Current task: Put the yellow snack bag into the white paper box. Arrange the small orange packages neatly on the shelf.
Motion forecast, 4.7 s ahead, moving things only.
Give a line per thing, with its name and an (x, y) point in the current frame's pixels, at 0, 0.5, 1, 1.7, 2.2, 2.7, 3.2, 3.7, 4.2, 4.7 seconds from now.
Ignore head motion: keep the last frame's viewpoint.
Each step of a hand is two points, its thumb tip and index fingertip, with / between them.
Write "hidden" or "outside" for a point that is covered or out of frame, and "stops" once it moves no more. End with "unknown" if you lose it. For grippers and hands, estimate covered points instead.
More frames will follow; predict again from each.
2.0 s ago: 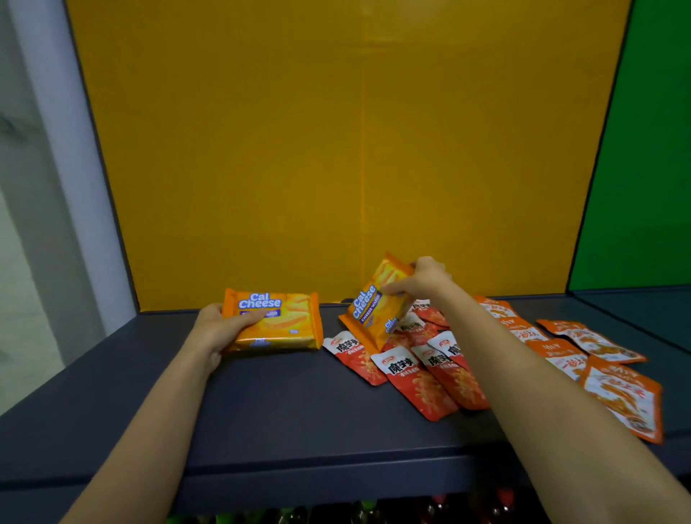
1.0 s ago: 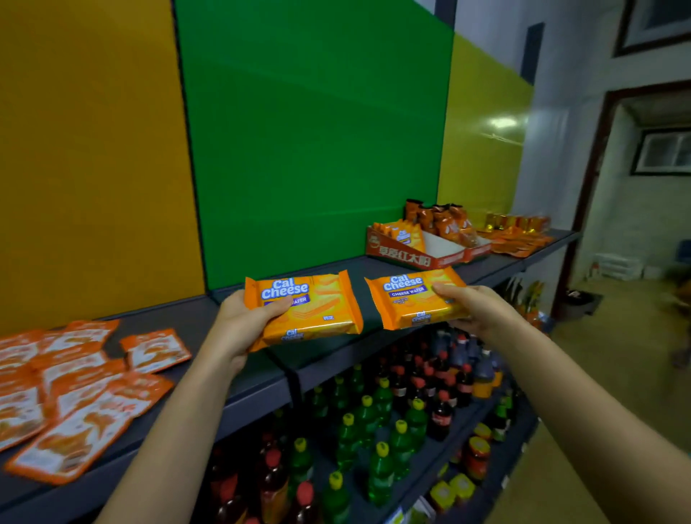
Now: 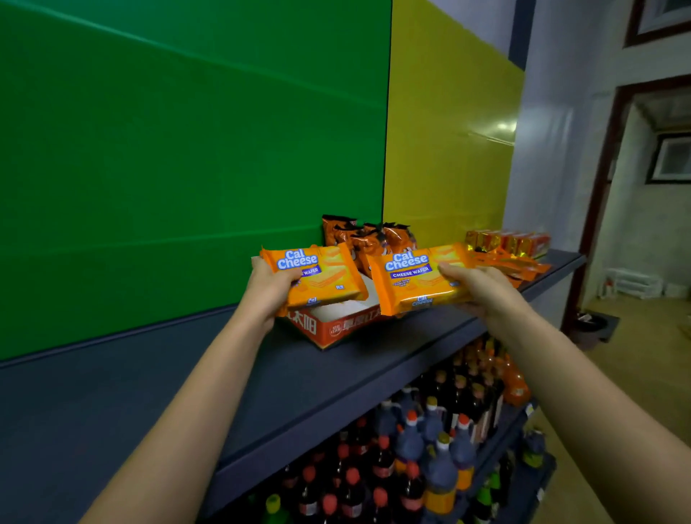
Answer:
yellow Cal Cheese wafer bag: (314, 276) (309, 273) (296, 281) (318, 273) stops
yellow Cal Cheese wafer bag: (422, 279) (379, 261) (344, 279) (318, 295) (334, 286) stops
left hand: (300, 270)/(282, 262) (309, 270)/(287, 260) (304, 282)/(277, 264) (269, 275)/(257, 270) (208, 313)/(194, 316) outside unknown
right hand: (438, 262)/(442, 261) (391, 249)/(402, 239) (360, 271)/(363, 256) (337, 291)/(346, 263) (286, 283)/(276, 263) outside unknown

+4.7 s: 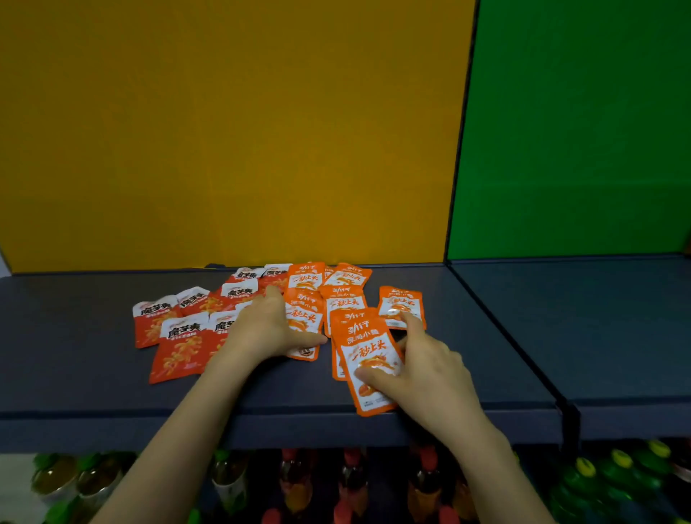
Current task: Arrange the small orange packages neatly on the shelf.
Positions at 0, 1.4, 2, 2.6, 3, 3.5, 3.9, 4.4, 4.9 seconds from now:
bunch of small orange packets: (369, 362) (365, 332) (335, 300) (348, 305) (360, 291) (425, 245) (452, 248) (438, 252) (450, 258)
small orange snack packet: (402, 307) (402, 298) (416, 294) (413, 295) (426, 288) (596, 254) (570, 262) (557, 258) (585, 261)
small orange snack packet: hidden hidden (392, 306) (384, 307) (395, 299) (599, 258) (595, 265) (580, 252) (607, 254)
small orange snack packet: hidden hidden hidden hidden hidden (495, 246) (533, 245) (523, 240) (541, 245)
left hand: (327, 335)/(280, 293) (384, 338)/(321, 300) (352, 298)/(325, 292) (362, 315)/(307, 279) (369, 307)/(358, 292) (451, 255)/(442, 249) (483, 254)/(462, 250) (466, 254)/(455, 249) (478, 260)/(470, 254)
right hand: (348, 364)/(391, 308) (383, 307)/(409, 294) (399, 306)/(405, 300) (396, 307)/(403, 299) (409, 298)/(414, 292) (556, 265)/(563, 260) (526, 276)/(526, 272) (510, 272)/(510, 268) (538, 274)/(540, 275)

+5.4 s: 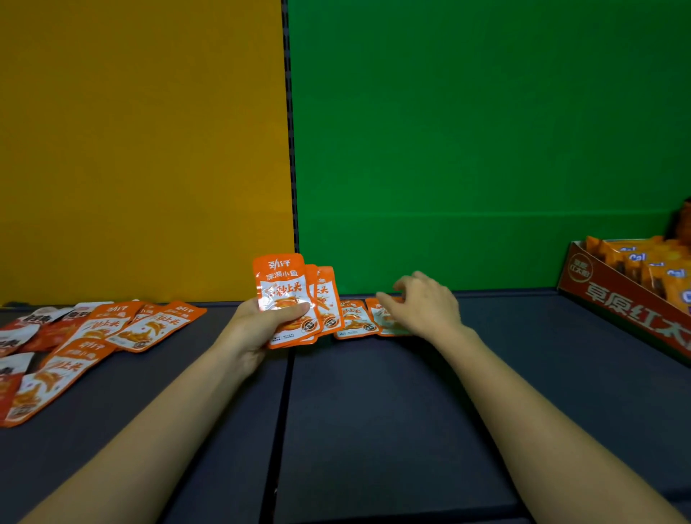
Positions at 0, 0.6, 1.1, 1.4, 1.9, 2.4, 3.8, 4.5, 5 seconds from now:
bunch of small orange packets: (286, 300) (305, 303) (316, 315) (318, 315) (351, 338) (363, 361) (360, 373) stops
small orange snack packet: (328, 300) (410, 276) (441, 318) stops
small orange snack packet: hidden (332, 295) (344, 311) (346, 312) (389, 351) (428, 354) (418, 368) stops
bunch of small orange packets: (54, 376) (54, 376) (54, 376) (54, 376) (54, 376) (54, 376) (54, 376) (76, 362) (104, 342)
left hand: (311, 302)/(302, 295) (334, 305)/(327, 295) (343, 315)/(336, 309) (344, 318)/(338, 311) (374, 339)/(376, 329) (367, 363)/(355, 382) (165, 329)/(157, 335) (96, 358)/(65, 320) (123, 343)/(86, 310)
right hand: (376, 290)/(396, 291) (421, 275)/(423, 287) (451, 309)/(456, 317) (444, 289)/(447, 294) (375, 313)/(378, 339) (434, 321)/(439, 347) (268, 333)/(271, 336) (133, 321)/(183, 324) (146, 324)/(205, 310)

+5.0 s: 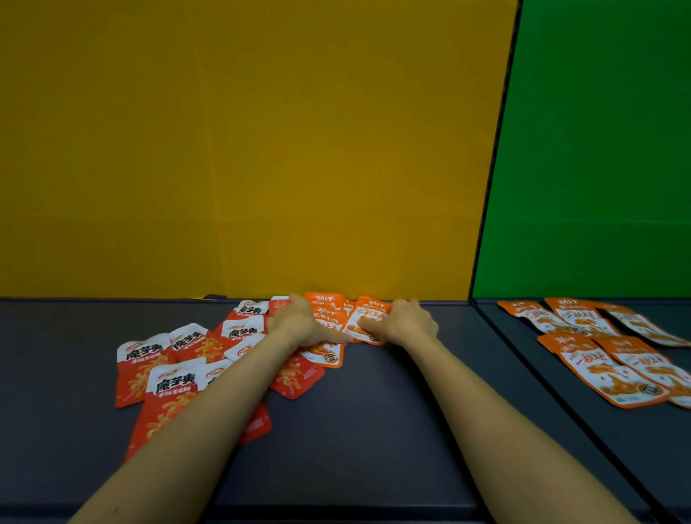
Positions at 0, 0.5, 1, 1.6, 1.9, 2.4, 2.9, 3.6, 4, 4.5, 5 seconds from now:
small orange snack packet: (368, 320) (375, 320) (412, 293) (404, 292) (427, 275) outside outside outside stops
bunch of small orange packets: (326, 333) (315, 314) (341, 316) (338, 319) (341, 312) (514, 306) (604, 352) (665, 397) (600, 397) (606, 410) outside
small orange snack packet: hidden (341, 305) (361, 308) (364, 311) (372, 304) (568, 286) (657, 324) outside outside (682, 435) (689, 448)
small orange snack packet: hidden hidden hidden hidden hidden hidden hidden hidden (687, 386) outside outside
left hand: (349, 335)/(296, 303) (334, 316)/(320, 305) (350, 311)/(336, 313) (350, 322)/(330, 310) (355, 313)/(344, 296) (540, 297)/(533, 288) (641, 336)/(621, 327) outside/(683, 362) (639, 379)/(625, 368) (647, 391)/(629, 382) outside
right hand: (358, 319)/(395, 308) (371, 330)/(392, 315) (414, 295)/(416, 299) (406, 292)/(414, 293) (432, 276)/(435, 277) outside outside outside outside (675, 404)/outside outside

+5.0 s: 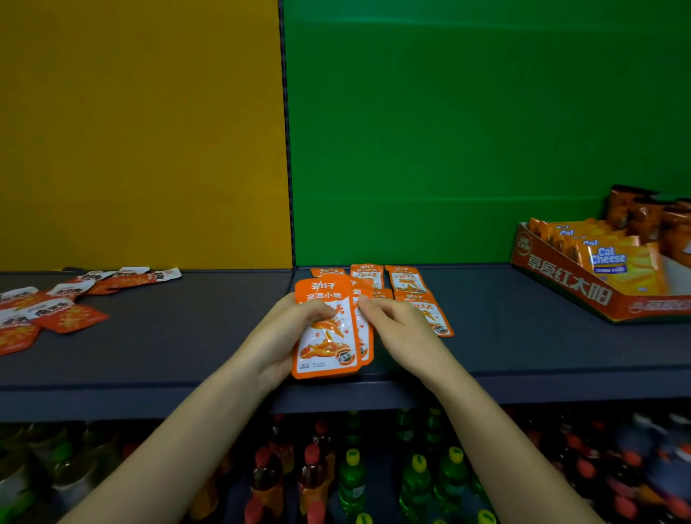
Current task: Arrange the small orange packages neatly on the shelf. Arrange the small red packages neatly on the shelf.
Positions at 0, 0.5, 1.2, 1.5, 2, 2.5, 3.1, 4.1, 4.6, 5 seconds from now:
bunch of small orange packets: (326, 327) (371, 323) (386, 341) stops
small orange snack packet: (364, 324) (444, 321) (434, 341) (434, 343) (435, 359) stops
bunch of small red packets: outside outside outside outside outside outside outside (18, 348) outside outside
small red snack packet: (67, 316) (67, 316) (67, 316) (67, 316) (67, 316) (67, 316) (52, 311) (57, 312) (57, 290) (74, 288)
left hand: (342, 311)/(341, 304) (385, 313)/(374, 298) (392, 319)/(350, 329) (393, 319)/(351, 326) (259, 294)/(254, 299) (59, 317)/(51, 324) outside (23, 329)/(21, 288) outside outside
right hand: (355, 292)/(364, 326) (457, 300)/(459, 330) (446, 316)/(463, 343) (443, 322)/(461, 343) (347, 283)/(342, 283) (128, 304)/(133, 302) (29, 317)/(78, 306) (27, 316)/(69, 299) (31, 290)/(64, 274) (46, 288)/(78, 274)

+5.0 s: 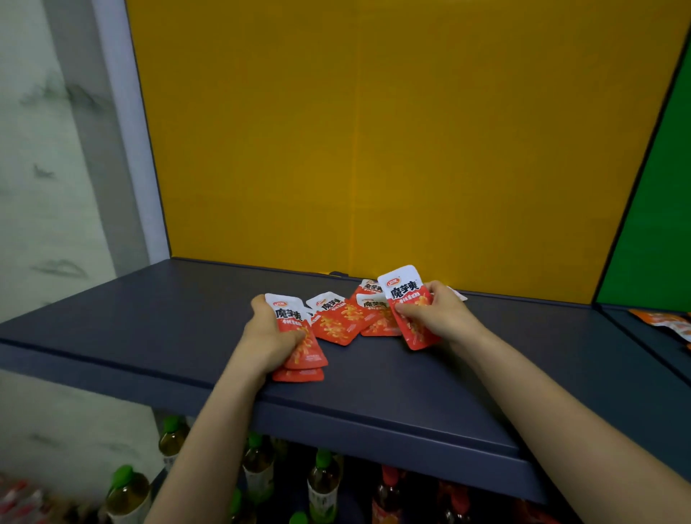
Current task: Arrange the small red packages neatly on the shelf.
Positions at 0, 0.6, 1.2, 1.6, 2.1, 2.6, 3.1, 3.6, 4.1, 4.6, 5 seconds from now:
bunch of small red packets: (296, 337) (326, 315) (323, 317) (325, 310) (357, 294) (632, 319) outside outside outside outside outside
small red snack packet: (411, 307) (394, 313) (405, 311) (406, 309) (465, 292) outside outside outside outside outside hidden
small red snack packet: (377, 316) (373, 320) (380, 317) (380, 316) (432, 284) outside outside outside outside hidden hidden
left hand: (303, 328)/(274, 299) (330, 304)/(285, 288) (343, 303)/(319, 296) (334, 293)/(332, 283) (366, 267)/(361, 261) (649, 284)/(630, 275) outside outside outside outside outside
right hand: (390, 305)/(408, 291) (379, 307)/(401, 299) (388, 301)/(413, 295) (385, 303)/(409, 294) (447, 283)/(456, 275) outside outside outside outside outside outside

